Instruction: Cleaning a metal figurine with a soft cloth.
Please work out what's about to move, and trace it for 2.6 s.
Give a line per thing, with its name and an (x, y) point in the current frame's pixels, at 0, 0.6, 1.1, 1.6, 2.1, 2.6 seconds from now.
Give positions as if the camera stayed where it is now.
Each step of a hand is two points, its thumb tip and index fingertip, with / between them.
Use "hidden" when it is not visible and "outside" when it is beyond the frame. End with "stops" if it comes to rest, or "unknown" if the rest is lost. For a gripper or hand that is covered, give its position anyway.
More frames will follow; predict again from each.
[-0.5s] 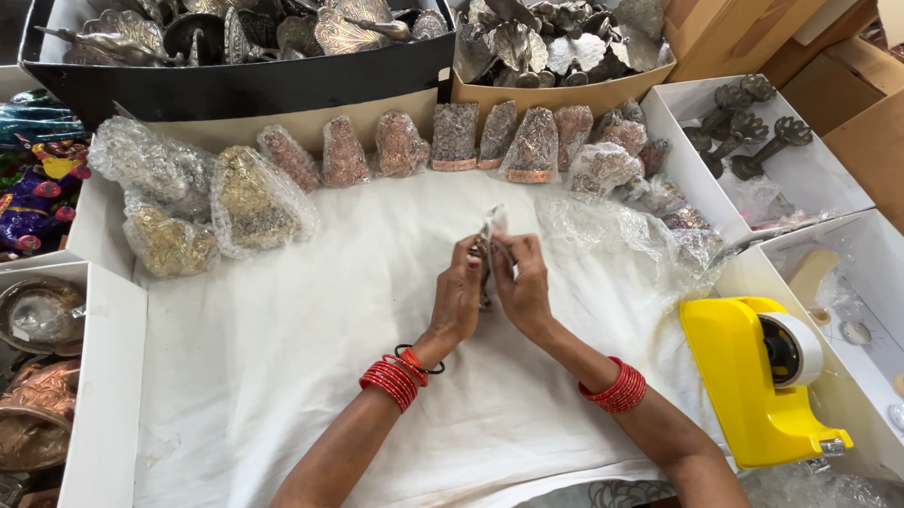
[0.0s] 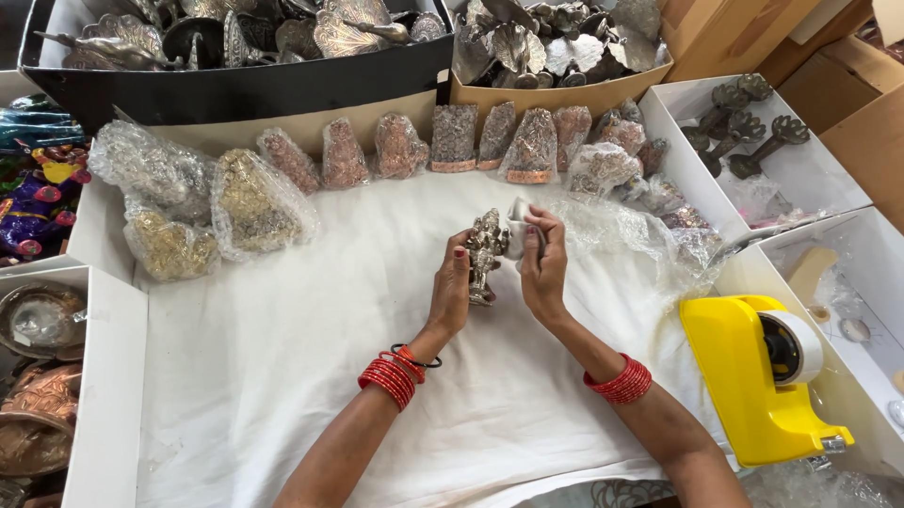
silver metal deity figurine: (484, 255) (488, 261) (486, 268) (491, 270) (441, 242) (438, 240)
small white cleaning cloth: (518, 230) (512, 236) (505, 233) (515, 232) (489, 240) (487, 236)
left hand: (459, 247)/(476, 230) (479, 255)/(478, 227) (476, 258)/(481, 242) (483, 260)/(488, 242) (410, 233)/(441, 229) (407, 235)/(428, 226)
right hand: (530, 230)/(526, 220) (506, 237)/(506, 221) (504, 234)/(501, 222) (515, 231)/(513, 221) (506, 234)/(499, 222) (493, 258)/(492, 242)

